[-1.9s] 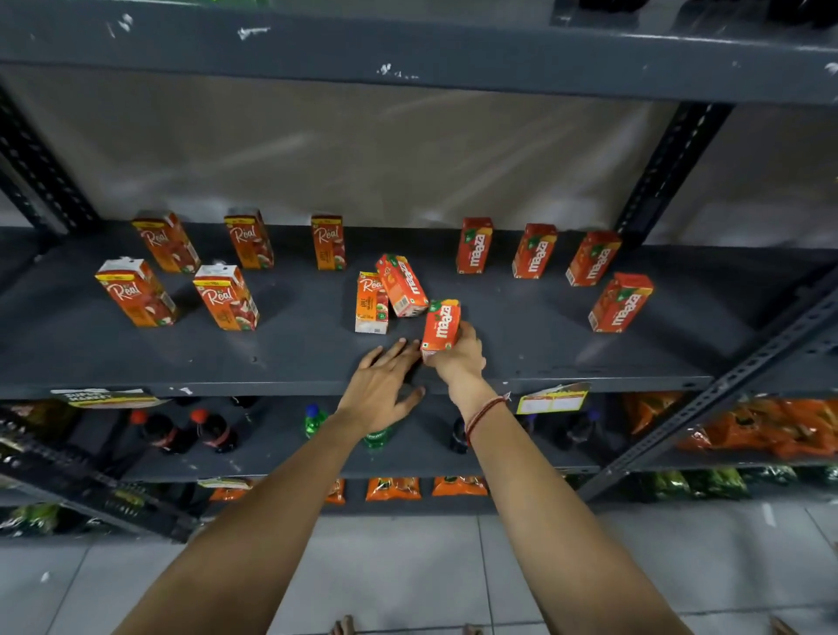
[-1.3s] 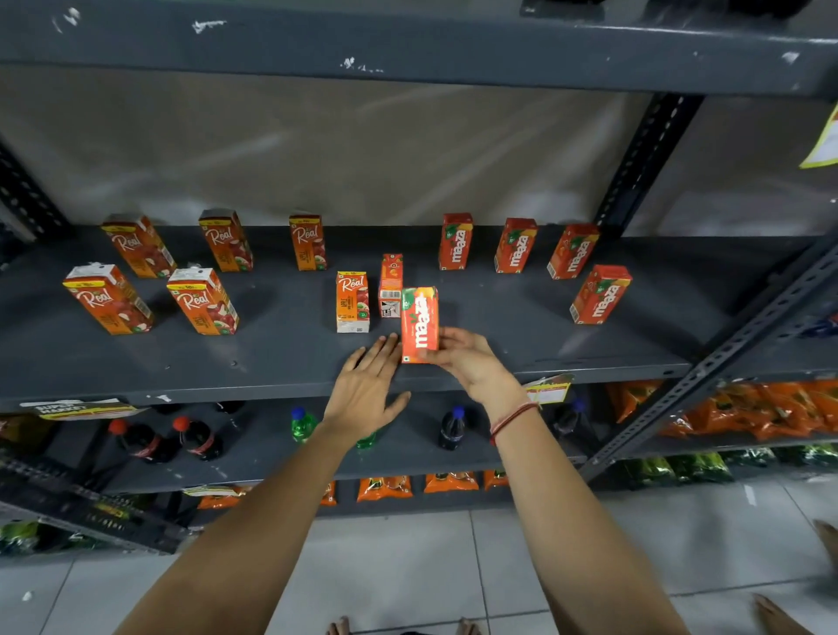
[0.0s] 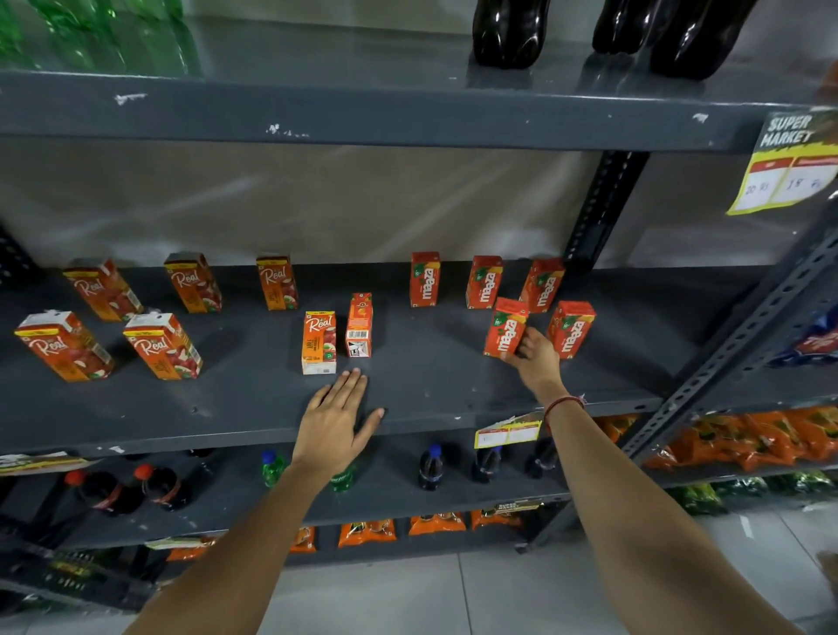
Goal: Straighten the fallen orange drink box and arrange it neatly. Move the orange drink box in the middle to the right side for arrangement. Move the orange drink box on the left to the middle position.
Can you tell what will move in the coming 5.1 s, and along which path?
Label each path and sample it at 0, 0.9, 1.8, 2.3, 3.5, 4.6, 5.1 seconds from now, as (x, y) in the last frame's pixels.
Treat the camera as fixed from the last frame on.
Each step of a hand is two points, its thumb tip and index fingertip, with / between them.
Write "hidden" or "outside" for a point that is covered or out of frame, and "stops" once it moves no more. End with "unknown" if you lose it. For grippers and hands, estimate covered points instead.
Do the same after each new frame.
orange-red Maaza drink box: (359, 325) (353, 322) (354, 324) (368, 334) (370, 331) (443, 325) (443, 324)
left hand: (381, 405)/(360, 375) (380, 409)/(354, 373) (379, 408)/(353, 374) (379, 409)/(354, 374) (378, 408)/(352, 376) (378, 408)/(353, 370) (299, 407)/(292, 392)
right hand: (501, 360)/(513, 334) (348, 332)/(369, 340) (345, 348)/(368, 340) (372, 352)/(379, 344) (367, 368)/(378, 346) (444, 355)/(454, 338) (313, 352)/(323, 364)

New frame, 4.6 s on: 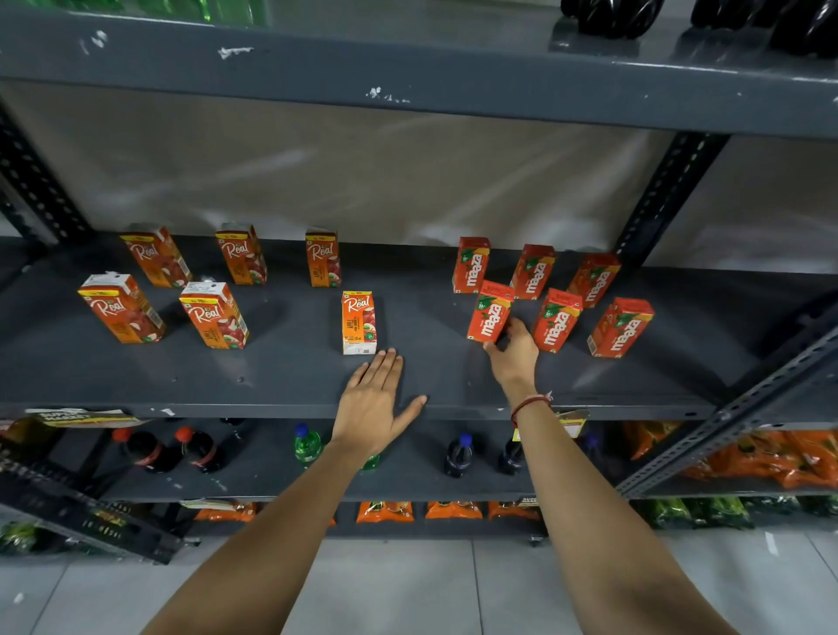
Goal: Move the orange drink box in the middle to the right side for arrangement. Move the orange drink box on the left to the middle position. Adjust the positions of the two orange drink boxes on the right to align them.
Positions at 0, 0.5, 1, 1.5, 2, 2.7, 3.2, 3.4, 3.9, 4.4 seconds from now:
orange Real juice box: (359, 322) (356, 321) (346, 324) (351, 324) (341, 319) (309, 307) (309, 314) stops
left hand: (423, 392)/(396, 352) (345, 385)/(336, 369) (321, 379)/(304, 361) (320, 381)/(304, 360) (320, 382)/(303, 359) (306, 387)/(288, 359) (306, 384)/(288, 358) (306, 383)/(289, 357) (306, 383)/(289, 357) (466, 359)/(441, 323)
right hand: (488, 344)/(499, 328) (359, 331)/(368, 344) (330, 346)/(358, 333) (334, 360)/(352, 346) (324, 350)/(350, 328) (298, 338)/(319, 316) (304, 346)/(322, 324) (305, 351)/(322, 326) (307, 353)/(324, 324) (518, 354)/(535, 349)

